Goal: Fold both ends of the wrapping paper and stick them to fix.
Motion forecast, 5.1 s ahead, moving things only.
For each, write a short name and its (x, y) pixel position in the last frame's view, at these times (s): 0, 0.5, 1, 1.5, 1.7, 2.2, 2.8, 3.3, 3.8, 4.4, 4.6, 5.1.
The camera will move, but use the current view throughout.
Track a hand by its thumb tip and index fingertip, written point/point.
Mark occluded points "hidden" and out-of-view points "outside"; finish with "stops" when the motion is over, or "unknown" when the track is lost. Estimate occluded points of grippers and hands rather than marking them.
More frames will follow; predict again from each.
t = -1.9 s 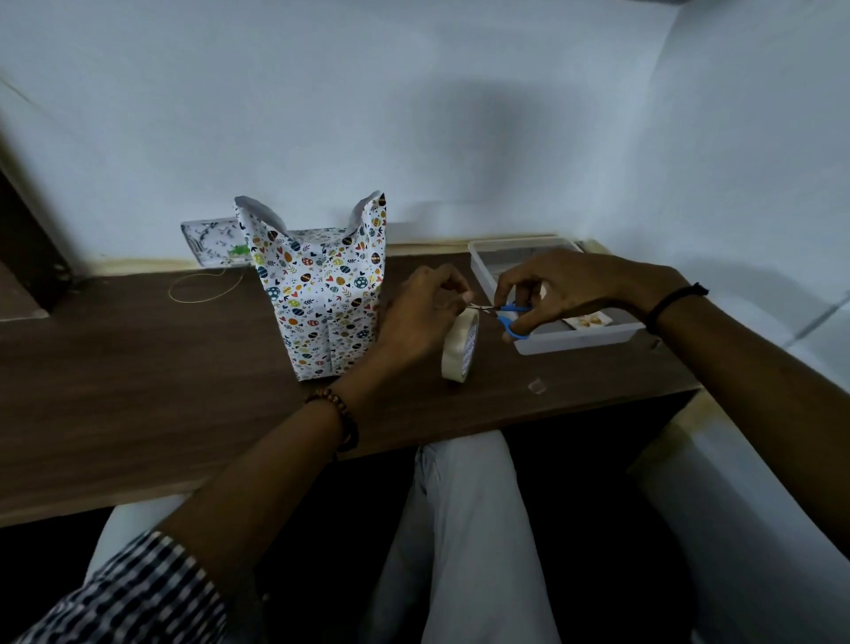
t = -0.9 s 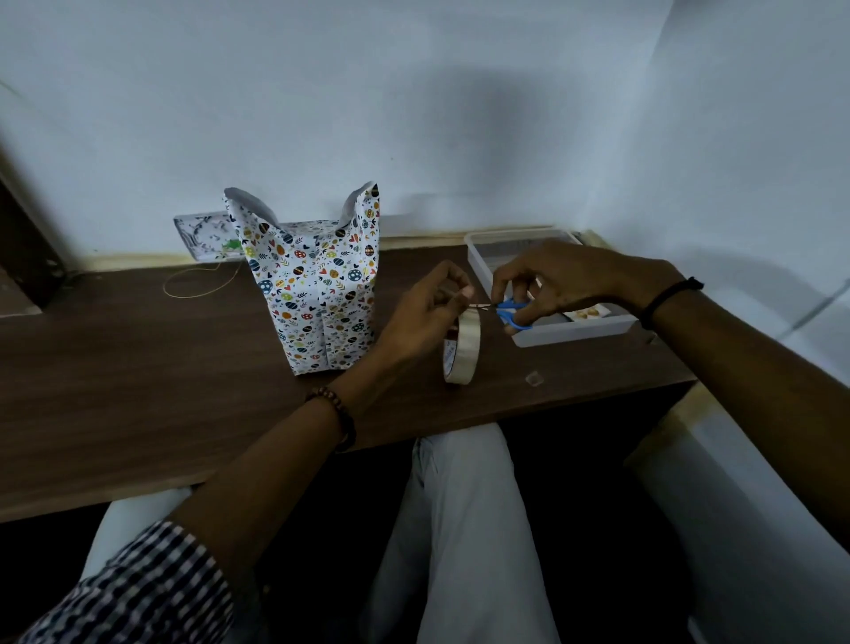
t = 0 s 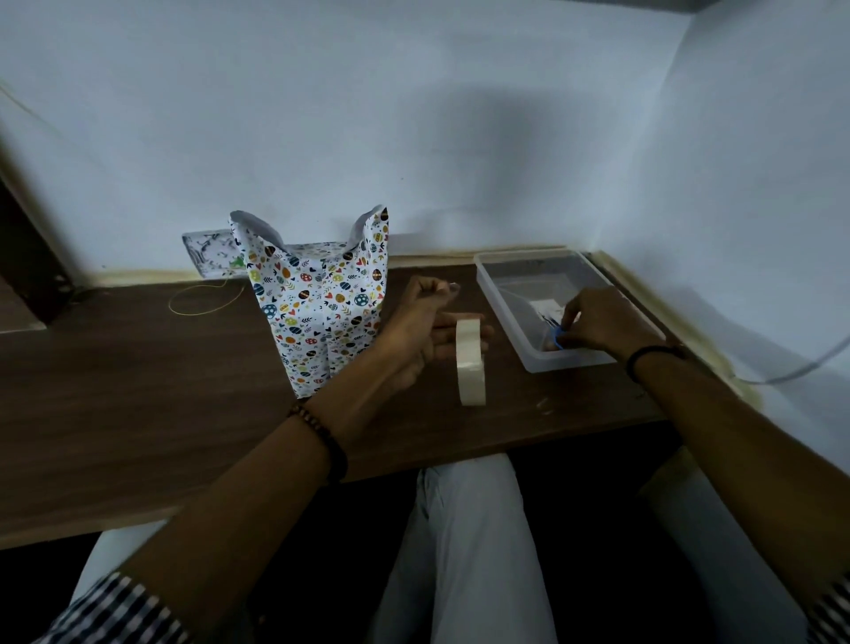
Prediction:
roll of clear tape: (470, 361) (490, 361) (471, 362) (456, 370) (456, 377) (450, 387) (450, 380) (450, 385) (459, 375) (482, 343) (494, 319) (530, 299)
left hand: (452, 288)/(457, 288) (465, 285)/(471, 288) (463, 270)/(464, 274) (455, 264)/(455, 266) (447, 265)/(444, 268) (432, 293)/(432, 295) (430, 278)/(426, 283) (435, 289)/(433, 293) (437, 274)/(438, 285) (431, 248)/(428, 255) (426, 248)/(422, 256) (454, 278)/(463, 292)
right hand: (558, 343)/(570, 336) (562, 334)/(574, 336) (496, 280)/(495, 308) (468, 317)/(473, 321) (458, 321)/(469, 335) (454, 301)/(469, 327) (452, 330)/(461, 334) (461, 341)/(476, 356) (491, 326)/(488, 338) (509, 281)/(496, 312) (528, 291)/(505, 283) (527, 312)/(531, 292)

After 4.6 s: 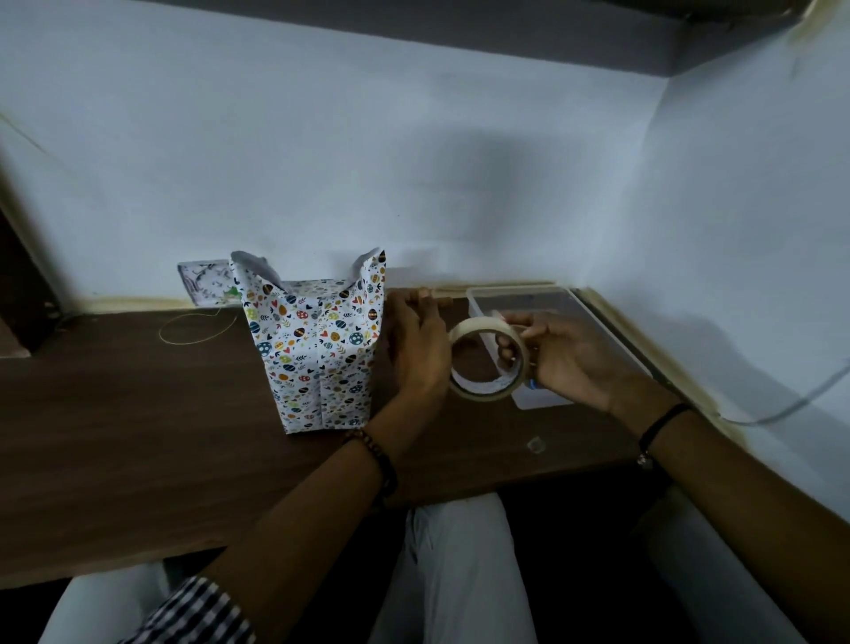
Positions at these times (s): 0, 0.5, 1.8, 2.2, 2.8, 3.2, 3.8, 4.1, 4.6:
roll of clear tape: (486, 359) (521, 335) (521, 343) stops
small piece of clear tape: hidden (453, 323) (385, 257) (313, 271) (318, 242) (316, 276) (302, 281) (305, 295) (315, 288)
left hand: (420, 287)/(416, 293) (447, 315)/(455, 329) (374, 247)/(371, 276) (303, 268)/(299, 241) (317, 324)/(292, 291) (313, 327)/(299, 316) (304, 325)/(292, 330) (299, 326)/(293, 328) (302, 325)/(304, 279)
right hand: (520, 332)/(497, 322) (518, 348)/(522, 328) (400, 247)/(391, 256) (319, 256)/(317, 264) (326, 226)/(325, 234) (318, 267)/(321, 271) (301, 267)/(312, 270) (308, 290)/(305, 275) (319, 289)/(313, 281)

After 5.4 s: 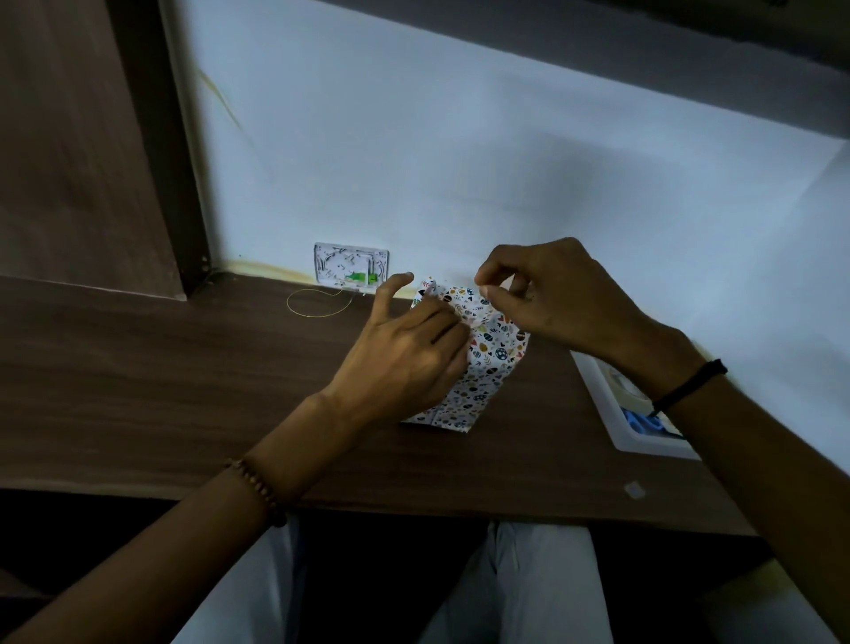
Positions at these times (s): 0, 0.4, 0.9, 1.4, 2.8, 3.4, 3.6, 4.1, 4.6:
small piece of clear tape: (478, 291) (471, 325) hidden hidden hidden hidden hidden hidden hidden
left hand: (463, 335)/(452, 327) (461, 335)/(448, 331) (459, 334)/(444, 332) (462, 338)/(447, 332) (452, 317)/(438, 277) (460, 326)/(457, 275) (461, 330)/(459, 281) (468, 329)/(466, 304) (474, 336)/(467, 313)
right hand: (481, 291)/(477, 286) (486, 327)/(482, 329) (478, 339)/(470, 329) (505, 350)/(490, 337) (469, 336)/(497, 285) (466, 345)/(476, 291) (465, 344)/(483, 287) (574, 343)/(576, 326) (631, 393)/(633, 394)

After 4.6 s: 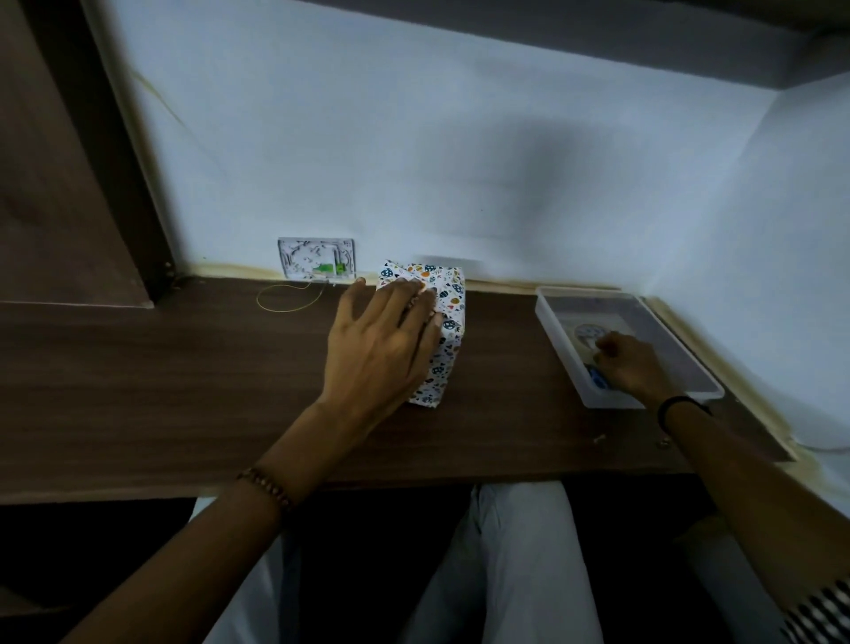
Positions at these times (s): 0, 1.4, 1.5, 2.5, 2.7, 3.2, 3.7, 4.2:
box wrapped in colorful patterned paper: (440, 332) (411, 324) stops
roll of clear tape: (591, 341) (589, 247) (597, 252) (626, 282) (630, 282) (633, 293) (630, 299) (627, 332)
left hand: (431, 311)/(424, 290) (567, 228)/(532, 207) (570, 226)/(547, 211) (573, 242)/(561, 243) (574, 237)/(565, 246) (566, 242)/(558, 259) (596, 258)/(564, 283) (580, 280)/(568, 284)
right hand: (597, 353)/(600, 354) (582, 272)/(565, 257) (590, 276)/(572, 262) (602, 290)/(586, 280) (606, 286)/(589, 280) (614, 294)/(596, 285) (614, 302)/(595, 291) (614, 328)/(597, 318)

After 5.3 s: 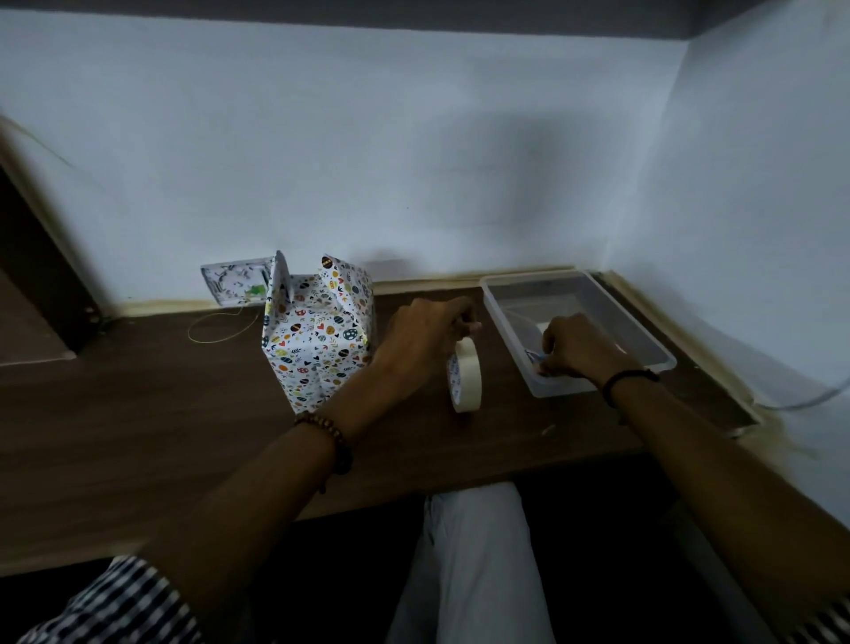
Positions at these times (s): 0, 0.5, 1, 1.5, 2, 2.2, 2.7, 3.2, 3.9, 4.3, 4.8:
roll of clear tape: (465, 374) (463, 378) (460, 376) (462, 378) (469, 369) (466, 373) (459, 391) (464, 382) (486, 364) (548, 317) (546, 338)
small blue-handled scissors: (539, 361) (546, 362) (543, 347) (509, 348) (505, 342) (500, 343) (512, 334) (564, 354) (564, 369) stops
small piece of clear tape: hidden hidden hidden hidden hidden hidden (459, 307) (456, 292) (454, 281) (458, 282) (484, 299)
left hand: (473, 323)/(469, 317) (473, 323)/(470, 317) (453, 333)/(469, 313) (468, 326)/(470, 315) (463, 331)/(471, 314) (469, 316)/(468, 317) (459, 297)/(462, 307) (451, 282)/(460, 296) (451, 270)/(461, 283) (452, 274)/(465, 278) (474, 305)/(483, 288)
right hand: (537, 370)/(554, 355) (544, 373)/(557, 363) (544, 361)/(538, 338) (508, 362)/(506, 335) (503, 354)/(498, 330) (500, 357)/(496, 336) (521, 342)/(511, 327) (575, 357)/(592, 360) (504, 355)/(491, 350) (567, 319)/(574, 327) (563, 309)/(585, 332)

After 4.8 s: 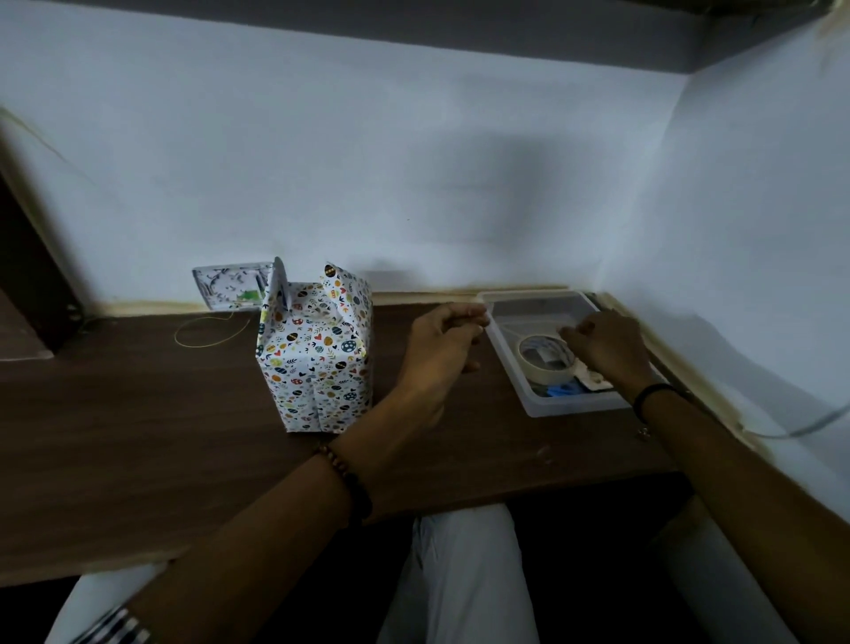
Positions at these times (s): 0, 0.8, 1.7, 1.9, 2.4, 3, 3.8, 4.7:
box wrapped in colorful patterned paper: (316, 352) (316, 352) (328, 358) (339, 358) (347, 359) (351, 359) stops
small piece of clear tape: (485, 316) (429, 249) (337, 278) (335, 280) (344, 272) (326, 306) (330, 312) hidden
left hand: (475, 321)/(484, 305) (406, 268)/(426, 232) (260, 307)/(272, 273) (292, 326)/(295, 282) (306, 334)/(318, 301) (306, 336)/(315, 304) (314, 337)/(317, 309) (318, 334)/(322, 309)
right hand: (560, 329)/(581, 352) (438, 242)/(436, 246) (336, 270)/(345, 282) (334, 274)/(342, 284) (342, 264)/(350, 271) (326, 302)/(336, 309) (327, 305)/(347, 310) (345, 305)/(355, 313)

